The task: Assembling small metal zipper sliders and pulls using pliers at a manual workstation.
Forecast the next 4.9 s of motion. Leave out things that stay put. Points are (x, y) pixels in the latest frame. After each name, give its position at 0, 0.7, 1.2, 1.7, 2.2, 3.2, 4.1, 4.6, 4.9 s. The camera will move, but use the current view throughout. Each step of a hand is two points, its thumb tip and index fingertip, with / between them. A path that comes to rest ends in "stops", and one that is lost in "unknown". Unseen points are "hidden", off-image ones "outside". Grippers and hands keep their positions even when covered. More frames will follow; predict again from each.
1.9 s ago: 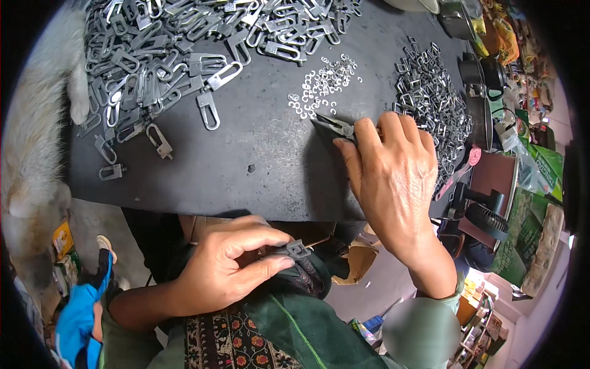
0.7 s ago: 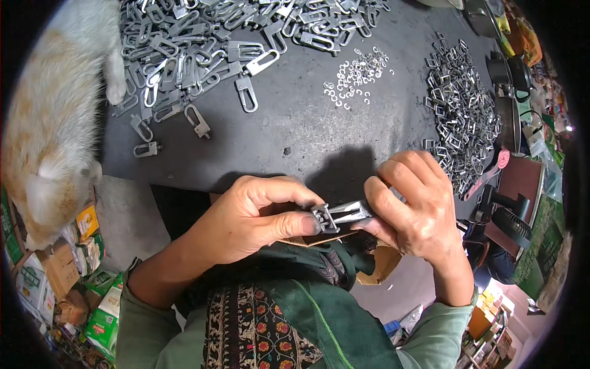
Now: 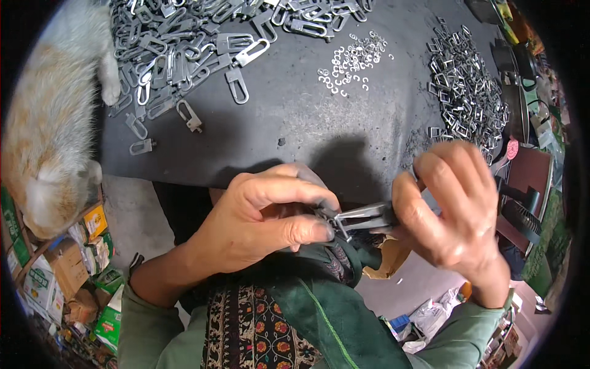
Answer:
needle-nose pliers with yellow handles: (383, 216) (379, 203) (372, 192) (365, 198) (397, 180) (399, 177) (374, 205) (378, 213) (382, 219)
gray metal zipper pull: (318, 216) (309, 198) (302, 204) (307, 200) (304, 189) (303, 198) (316, 216) (321, 219) (330, 221)
small rectangular metal loop: (338, 224) (334, 202) (323, 211) (329, 206) (325, 194) (320, 201) (332, 220) (339, 217) (353, 218)
left hand: (324, 233)/(331, 212) (309, 208)/(320, 193) (307, 222)/(320, 201) (313, 217)/(321, 197) (304, 202)/(313, 184) (306, 213)/(317, 193) (313, 223)/(324, 211) (314, 226)/(321, 210) (252, 143)/(236, 92)
right hand: (405, 214)/(410, 179) (353, 224)/(370, 196) (373, 199)/(380, 175) (369, 198)/(375, 181) (380, 191)/(389, 166) (383, 198)/(400, 164) (379, 205)/(378, 183) (378, 214)/(383, 196) (393, 225)/(395, 211)

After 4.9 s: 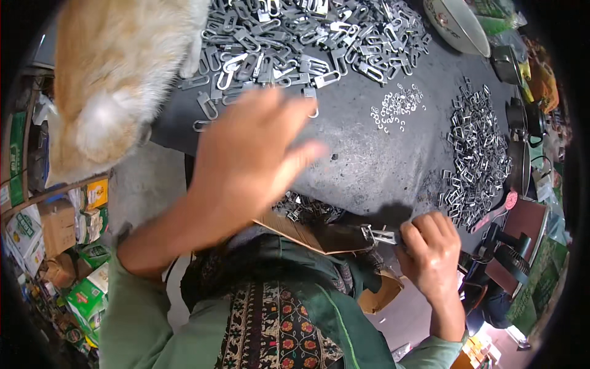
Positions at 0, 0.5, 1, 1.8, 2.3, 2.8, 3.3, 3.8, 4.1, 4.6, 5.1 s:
needle-nose pliers with yellow handles: (394, 238) (460, 189) (458, 171) (457, 178) (457, 175) (453, 175) (452, 177) (451, 173) stops
gray metal zipper pull: hidden hidden (317, 167) (377, 230) hidden hidden hidden hidden hidden hidden (347, 245)
orange and white cat: (120, 51) (120, 51) (120, 51) (120, 51) (120, 51) (120, 51) (93, 57) (82, 36) (103, 20) (91, 11) (91, 11)
left hand: (308, 150)/(308, 106) (314, 71)/(317, 56) (324, 188)/(339, 163) (350, 241)/(368, 249) (323, 271)/(332, 259) (352, 282)/(355, 261) (356, 278)/(362, 258) (424, 242)/(434, 231) (434, 157)/(441, 159) (435, 137)/(434, 141) (346, 259)/(360, 249)
right hand: (401, 245)/(407, 230) (458, 198)/(465, 189) (461, 182)/(467, 165) (457, 181)/(464, 171) (460, 186)/(467, 169) (453, 175)/(460, 175) (452, 178)/(459, 177) (452, 178)/(458, 172) (453, 176)/(459, 166) (451, 178)/(457, 162) (456, 175)/(462, 177)

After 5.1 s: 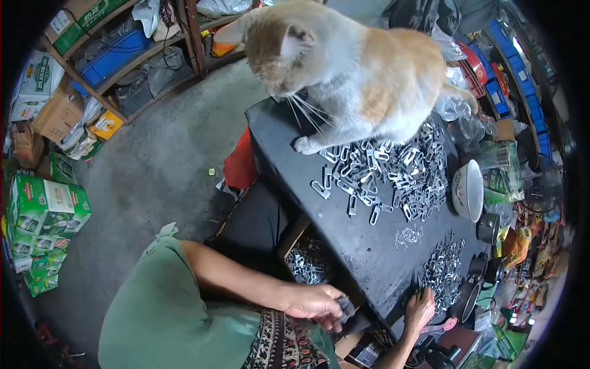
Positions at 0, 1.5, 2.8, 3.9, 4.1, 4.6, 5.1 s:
needle-nose pliers with yellow handles: (418, 290) (396, 288) (392, 303) (377, 312) (373, 301) (386, 259) (398, 259)
gray metal zipper pull: (345, 307) (349, 306) (368, 292) (363, 306) (354, 300) (331, 263) (337, 292)
small rectangular metal loop: hidden hidden hidden hidden hidden (344, 265) (346, 299)
left hand: (342, 315)/(350, 314) (351, 312)/(349, 308) (370, 293)/(368, 289) (360, 308)/(365, 300) (357, 299)/(359, 294) (332, 268)/(341, 264) (341, 298)/(344, 295)
right hand: (418, 294)/(422, 297) (395, 297)/(401, 291) (379, 302)/(381, 297) (369, 311)/(366, 310) (365, 297)/(367, 296) (376, 270)/(394, 262) (393, 266)/(403, 264)

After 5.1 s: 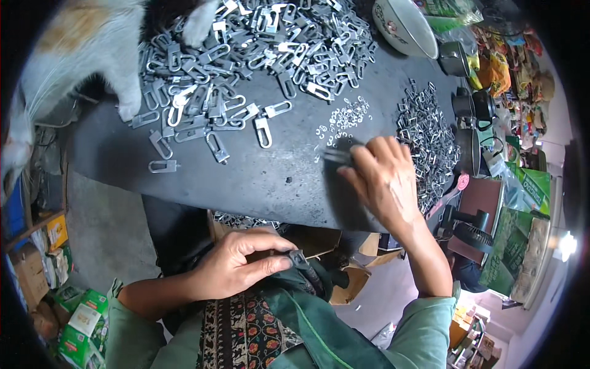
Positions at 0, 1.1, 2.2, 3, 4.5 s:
needle-nose pliers with yellow handles: (348, 158) (345, 147) (335, 138) (328, 203) (409, 205)
gray metal zipper pull: (281, 257) (285, 231) (275, 221) (266, 215) hidden
small rectangular metal loop: (299, 259) (304, 230) (294, 219) (288, 213) hidden
left hand: (289, 265)/(294, 255) (294, 238)/(297, 224) (284, 227)/(287, 216) (275, 219)/(282, 209) (282, 240)/(286, 217)
right hand: (347, 170)/(361, 161) (347, 160)/(362, 153) (341, 153)/(350, 136) (333, 215)/(341, 188) (404, 202)/(416, 196)

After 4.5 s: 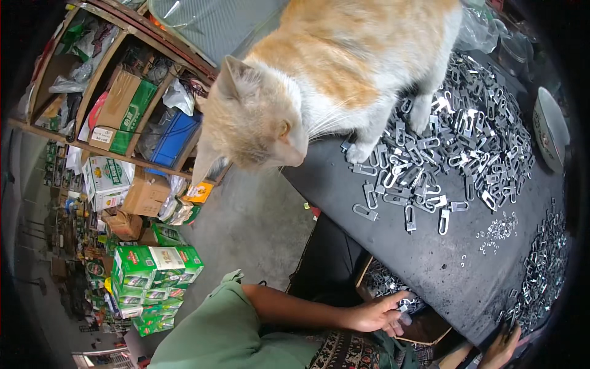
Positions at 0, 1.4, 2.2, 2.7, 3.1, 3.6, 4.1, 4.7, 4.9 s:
needle-nose pliers with yellow handles: (506, 329) (511, 328) (488, 321) (491, 324) (458, 338) (461, 338) (437, 347) (475, 271) (474, 272)
gray metal zipper pull: (404, 317) (171, 56) (133, 103) (113, 135) (424, 325) (435, 332) (425, 323) (412, 310) (412, 310)
left hand: (400, 314)/(413, 298) (130, 66)/(169, 17) (180, 81)/(208, 32) (98, 157)/(133, 97) (420, 327)/(425, 321) (432, 334)/(437, 332) (415, 339)/(426, 330) (414, 312)/(426, 307) (410, 313)/(418, 307)
right hand: (504, 325)/(516, 322) (506, 327)/(517, 324) (484, 327)/(497, 319) (491, 338)/(500, 325) (446, 337)/(450, 335) (450, 335)/(454, 336) (432, 347)/(440, 340) (470, 282)/(485, 277) (469, 287)/(484, 281)

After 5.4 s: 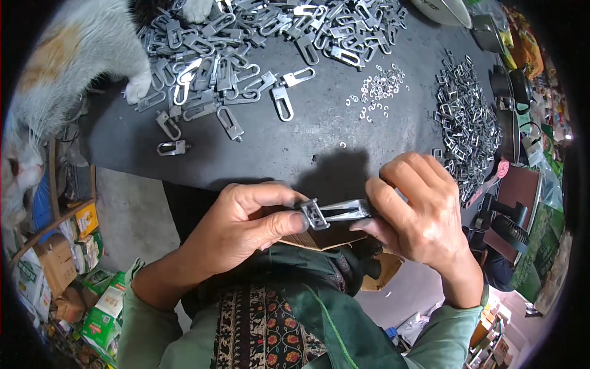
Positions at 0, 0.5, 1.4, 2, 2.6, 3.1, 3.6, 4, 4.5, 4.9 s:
needle-nose pliers with yellow handles: (361, 208) (361, 225) (433, 181) (394, 221) (383, 162) (378, 140) (373, 208) (371, 231) (436, 115) (440, 117)
gray metal zipper pull: (297, 212) (300, 227) hidden hidden hidden hidden hidden hidden hidden hidden
small rectangular metal loop: (315, 215) (323, 229) hidden hidden hidden hidden hidden hidden hidden hidden
gray metal zipper pull: hidden hidden (149, 79) (339, 225) (311, 232) (306, 241) (314, 218) (315, 233) hidden hidden
small rectangular metal loop: hidden hidden hidden (365, 220) (333, 228) (327, 243) (334, 219) (333, 232) hidden hidden
gray metal zipper pull: hidden hidden hidden hidden hidden hidden hidden hidden (304, 221) (333, 241)
left hand: (303, 218)/(313, 213) (307, 247)/(306, 224) (131, 78)/(162, 50) (339, 228)/(343, 222) (314, 240)/(328, 229) (316, 254)/(323, 242) (324, 223)/(331, 214) (316, 241)/(323, 229) (297, 232)/(311, 221) (325, 247)/(344, 237)
right hand: (364, 222)/(380, 195) (355, 237)/(374, 210) (428, 189)/(439, 192) (366, 226)/(376, 222) (375, 187)/(396, 166) (382, 153)/(393, 135) (376, 219)/(392, 189) (380, 242)/(393, 222) (439, 126)/(447, 126) (444, 128)/(449, 126)

